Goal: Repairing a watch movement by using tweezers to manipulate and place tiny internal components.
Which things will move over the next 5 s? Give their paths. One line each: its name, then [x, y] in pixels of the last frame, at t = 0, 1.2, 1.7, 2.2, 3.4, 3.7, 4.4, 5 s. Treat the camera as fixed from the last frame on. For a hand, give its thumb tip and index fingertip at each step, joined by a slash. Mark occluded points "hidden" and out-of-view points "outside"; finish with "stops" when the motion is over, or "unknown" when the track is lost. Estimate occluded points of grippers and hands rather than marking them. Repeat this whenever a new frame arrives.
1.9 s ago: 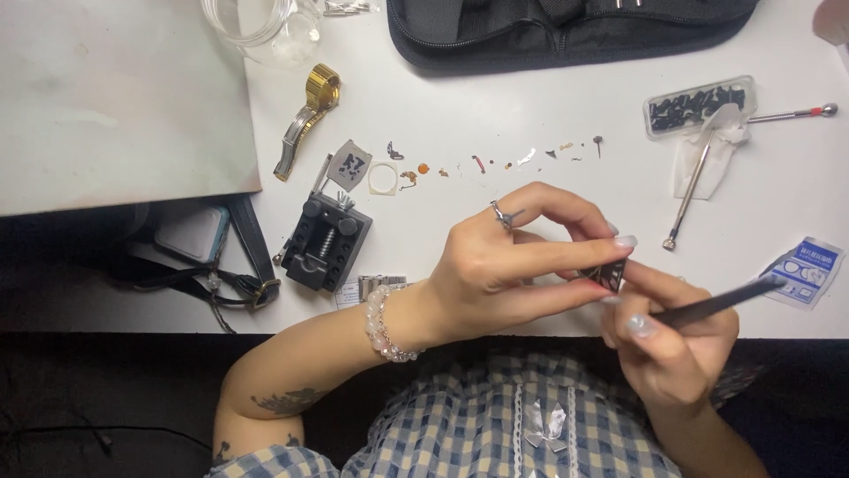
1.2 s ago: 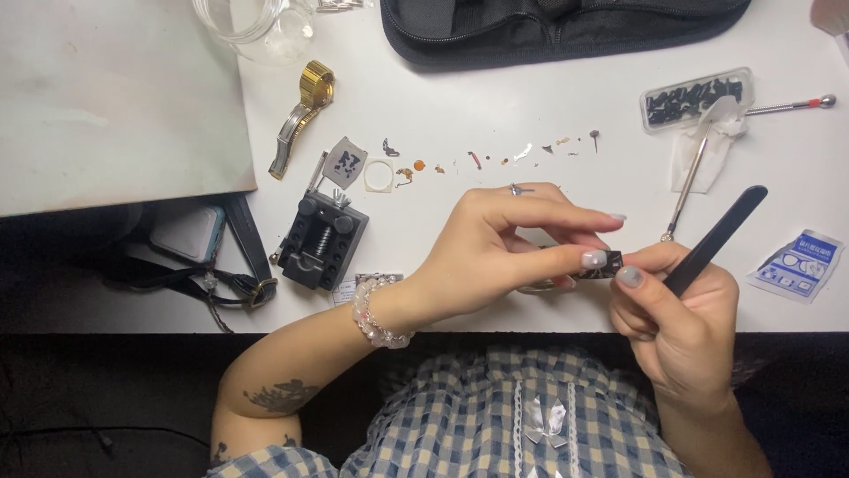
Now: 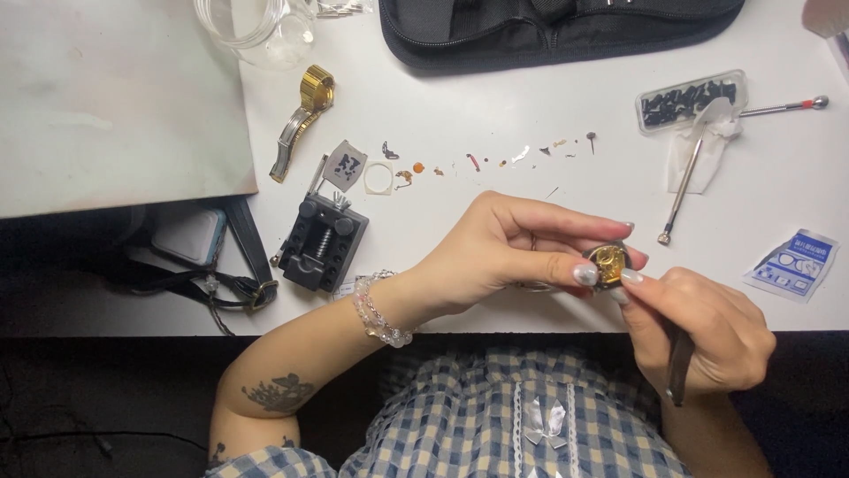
watch movement with black dial: [606, 264] [598, 317] [597, 323] [595, 325] [593, 327] [594, 326] [602, 304] [595, 299]
black tweezers: [681, 356] [700, 422] [712, 416] [724, 410] [693, 397] [694, 395] [707, 331] [707, 291]
left hand: [587, 272]/[626, 232] [575, 324]/[628, 297] [576, 328]/[627, 307] [573, 335]/[625, 308] [571, 343]/[620, 313] [573, 340]/[622, 310] [611, 333]/[629, 282] [611, 328]/[618, 272]
right hand: [624, 285]/[635, 278] [752, 446]/[718, 432] [591, 476]/outside [738, 463]/[734, 405] [668, 384]/[670, 365] [666, 382]/[671, 363] [714, 305]/[707, 321] [695, 263]/[677, 287]

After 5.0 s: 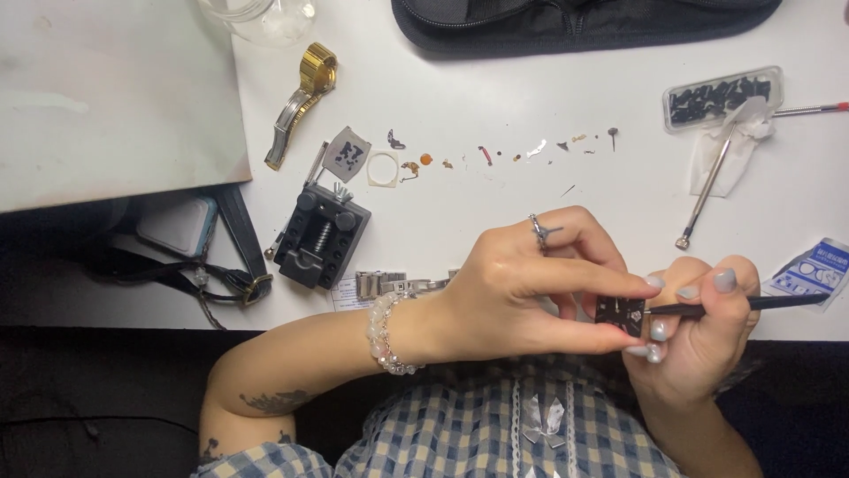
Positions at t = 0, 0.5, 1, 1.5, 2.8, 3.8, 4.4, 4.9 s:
watch movement with black dial: [620, 315] [618, 315] [626, 329] [619, 328] [626, 340] stops
black tweezers: [732, 305] [744, 319] [743, 314] [743, 324] [681, 396] [678, 397] [682, 386] [676, 394]
left hand: [634, 345]/[648, 288] [630, 345]/[645, 286] [634, 348]/[652, 298] [630, 346]/[644, 296] [602, 357]/[645, 321] stops
right hand: [721, 274]/[699, 299] [730, 284]/[712, 314] [729, 286]/[709, 306] [730, 290]/[710, 317] [700, 403]/[704, 397] [705, 410]/[712, 401] [693, 391]/[711, 397] [696, 400]/[703, 395]

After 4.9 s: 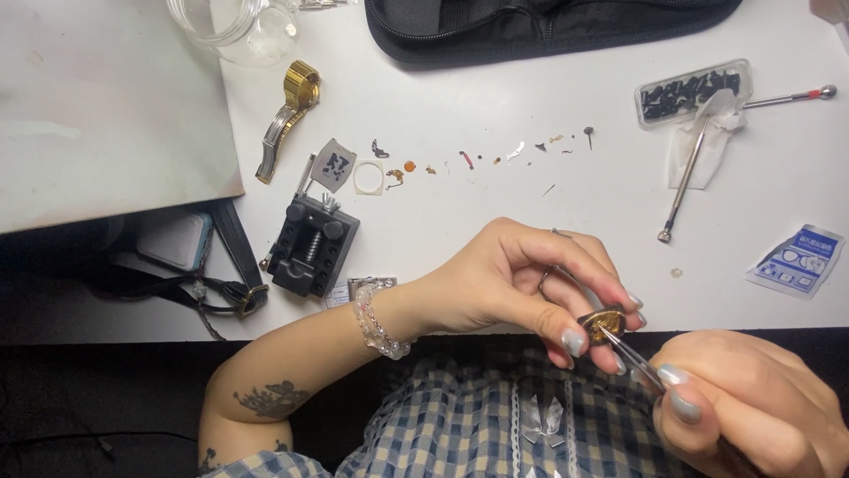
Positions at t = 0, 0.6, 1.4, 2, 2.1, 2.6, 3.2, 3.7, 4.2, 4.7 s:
black tweezers: [659, 381] [667, 373] [665, 374] [697, 384] [700, 385] [721, 375] [674, 388] [670, 385] [670, 388] [722, 371]
right hand: [679, 386]/[685, 380] [679, 373]/[689, 377] [673, 372]/[687, 377] [719, 408]/[714, 389] [765, 419]/[729, 387] [786, 396]/[733, 376] [700, 412]/[710, 398] [696, 405]/[708, 390] [696, 406]/[706, 390] [799, 442]/[762, 377]

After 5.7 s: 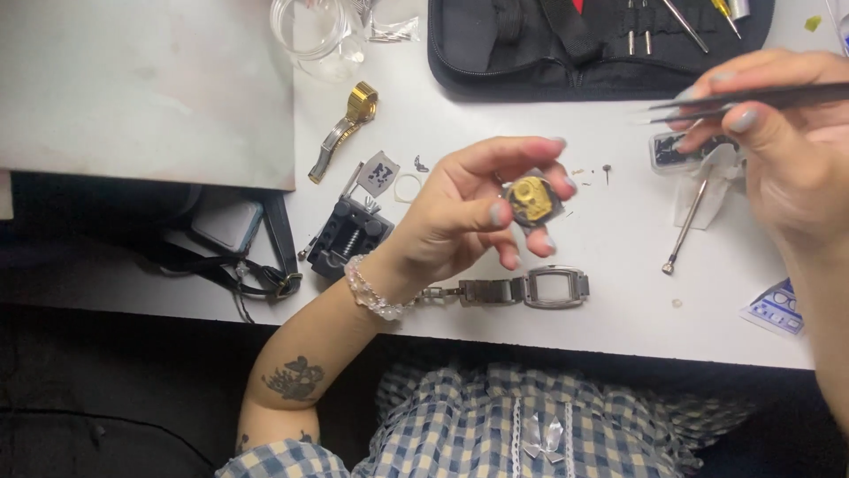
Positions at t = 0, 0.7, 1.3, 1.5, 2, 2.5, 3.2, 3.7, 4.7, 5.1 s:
watch movement with black dial: [532, 199] [553, 207] [562, 216] [562, 215] [562, 215] [562, 215] [549, 208] [542, 194] [581, 219] [588, 240]
black tweezers: [749, 101] [683, 197] [681, 191] [681, 191] [681, 193] [680, 194] [634, 234] [598, 251] [710, 144] [676, 166]
left hand: [516, 215]/[560, 153] [536, 218]/[571, 179] [544, 225]/[584, 189] [545, 226]/[583, 188] [546, 224]/[584, 189] [546, 225]/[583, 188] [532, 214]/[570, 177] [525, 201]/[564, 160] [584, 247]/[600, 197] [599, 263]/[609, 189]
right hand: [729, 112]/[722, 87] [610, 216]/[610, 201] [607, 211]/[606, 197] [608, 211]/[605, 198] [607, 212]/[606, 195] [606, 210]/[603, 196] [646, 224]/[618, 221] [616, 243]/[604, 242] [656, 165]/[647, 169] [626, 213]/[619, 197]

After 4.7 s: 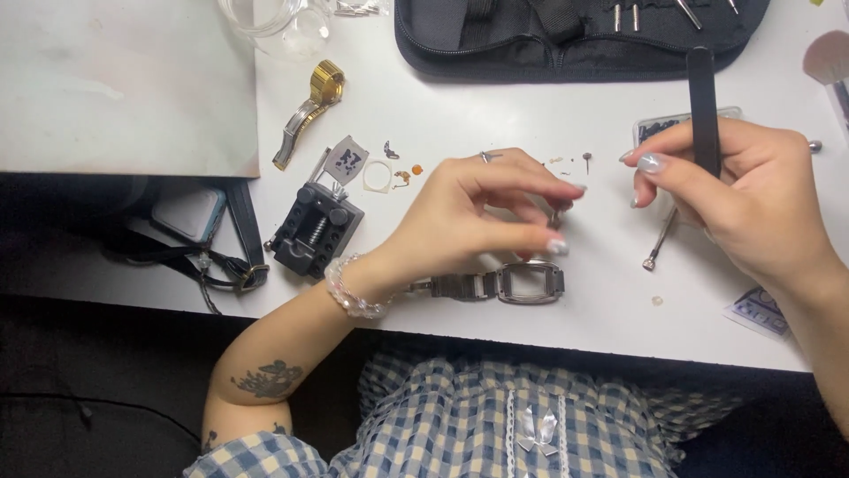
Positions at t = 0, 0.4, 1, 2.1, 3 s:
watch movement with black dial: [557, 216] [564, 239] [567, 240] [577, 237] [570, 277]
black tweezers: [704, 133] [666, 157] [653, 176] [671, 164] [694, 262]
left hand: [559, 247]/[578, 192] [576, 263]/[586, 185] [580, 265]/[583, 200] [577, 266]/[585, 211] [553, 303]/[588, 254]
right hand: [645, 156]/[635, 160] [610, 207]/[604, 190] [593, 240]/[604, 224] [605, 232]/[616, 216] [686, 286]/[665, 249]

